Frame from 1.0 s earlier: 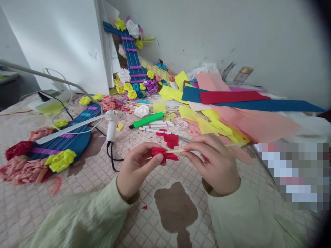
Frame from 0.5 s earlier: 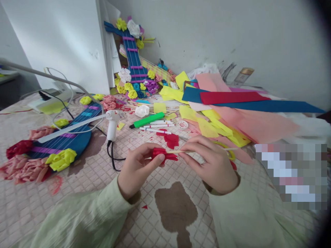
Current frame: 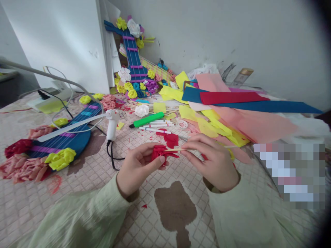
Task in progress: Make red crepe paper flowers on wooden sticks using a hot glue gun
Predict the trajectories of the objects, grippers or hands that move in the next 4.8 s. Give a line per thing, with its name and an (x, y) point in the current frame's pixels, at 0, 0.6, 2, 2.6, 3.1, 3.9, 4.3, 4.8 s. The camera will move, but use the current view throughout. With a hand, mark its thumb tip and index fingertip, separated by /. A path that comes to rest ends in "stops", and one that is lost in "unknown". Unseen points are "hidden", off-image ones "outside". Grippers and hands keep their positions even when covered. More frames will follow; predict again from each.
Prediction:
thin wooden stick: (180, 149) (181, 146) (185, 154) (179, 155) (179, 156) (180, 156) (181, 156) (194, 143)
left hand: (167, 159)/(164, 149) (161, 153)/(161, 148) (160, 148)/(160, 152) (164, 155)/(165, 153) (164, 155)/(165, 154) (165, 156)/(166, 153) (167, 158)/(167, 152) (161, 153)/(157, 145)
right hand: (185, 149)/(183, 151) (187, 148)/(184, 150) (181, 153)/(178, 156) (180, 156)/(174, 155) (179, 156)/(172, 156) (179, 155)/(173, 156) (180, 155)/(172, 156) (184, 149)/(184, 145)

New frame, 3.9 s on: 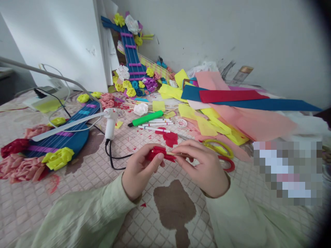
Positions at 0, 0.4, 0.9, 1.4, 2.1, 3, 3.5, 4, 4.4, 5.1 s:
red crepe paper flower: (159, 154) (160, 154) (157, 148) (165, 157) (166, 161) (164, 161) (169, 169) (170, 179) (169, 176) (168, 164)
thin wooden stick: (179, 154) (180, 154) (193, 141) (182, 145) (182, 149) (181, 160) (180, 162) (177, 173) (176, 171) (179, 164)
left hand: (164, 154)/(165, 151) (166, 157)/(166, 151) (160, 152)/(156, 144) (172, 165)/(170, 152) (167, 168)/(171, 158) (165, 167)/(167, 157) (170, 176)/(170, 167) (180, 193)/(171, 179) (180, 190)/(171, 180) (175, 170)/(168, 166)
right hand: (179, 154)/(172, 155) (179, 153)/(171, 154) (184, 147)/(183, 144) (174, 156)/(171, 150) (174, 160)/(173, 157) (174, 162)/(167, 158) (172, 171)/(173, 169) (174, 180)/(177, 177) (174, 180)/(176, 175) (172, 167)/(172, 165)

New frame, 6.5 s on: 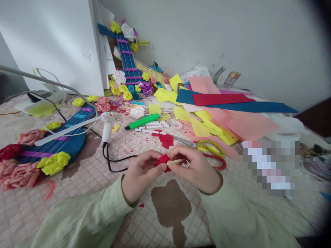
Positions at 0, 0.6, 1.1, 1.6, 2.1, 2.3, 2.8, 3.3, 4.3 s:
thin wooden stick: (176, 161) (165, 157) (166, 157) (166, 156) (165, 156) (165, 157) (165, 158) (163, 158) (163, 156)
left hand: (167, 166)/(165, 163) (161, 160)/(160, 157) (162, 160)/(161, 158) stops
right hand: (170, 164)/(172, 165) (172, 156)/(166, 149) (171, 155)/(167, 156) (171, 156)/(164, 155) (171, 159)/(163, 156) (171, 158)/(163, 154) (172, 160)/(160, 155) (173, 159)/(161, 159) (172, 158)/(162, 161)

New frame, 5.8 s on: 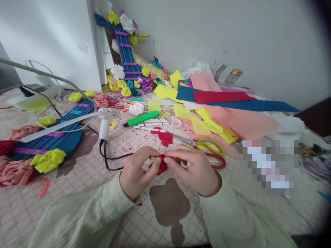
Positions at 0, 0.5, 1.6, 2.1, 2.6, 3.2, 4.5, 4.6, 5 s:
red crepe paper flower: (162, 164) (162, 163) (160, 160) (158, 161) (159, 161) (160, 157) stops

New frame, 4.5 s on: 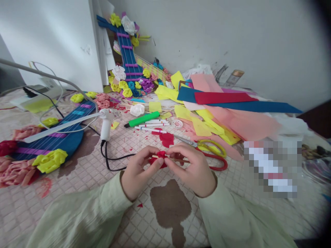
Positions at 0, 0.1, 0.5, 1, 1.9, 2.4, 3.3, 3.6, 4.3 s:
right hand: (169, 159)/(166, 157) (167, 160)/(164, 155) (168, 156)/(167, 158) (167, 157)/(165, 158) (166, 161)/(170, 159) (167, 158)/(171, 159) (168, 161)/(171, 161) (168, 161)/(171, 161) (167, 160)/(169, 159)

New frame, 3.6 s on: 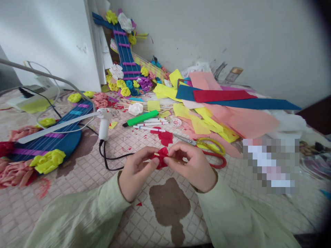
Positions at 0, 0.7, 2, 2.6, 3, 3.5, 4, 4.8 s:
left hand: (159, 159)/(161, 155) (161, 163)/(160, 155) (162, 160)/(160, 155) (162, 160)/(159, 154) (163, 163)/(160, 154) (163, 162)/(159, 154) (161, 162)/(161, 154) (118, 154)/(114, 150)
right hand: (166, 160)/(170, 159) (165, 159)/(167, 158) (166, 160)/(165, 161) (166, 156)/(165, 159) (167, 153)/(167, 157) (166, 155)/(167, 157) (165, 157)/(166, 158) (170, 149)/(169, 152)

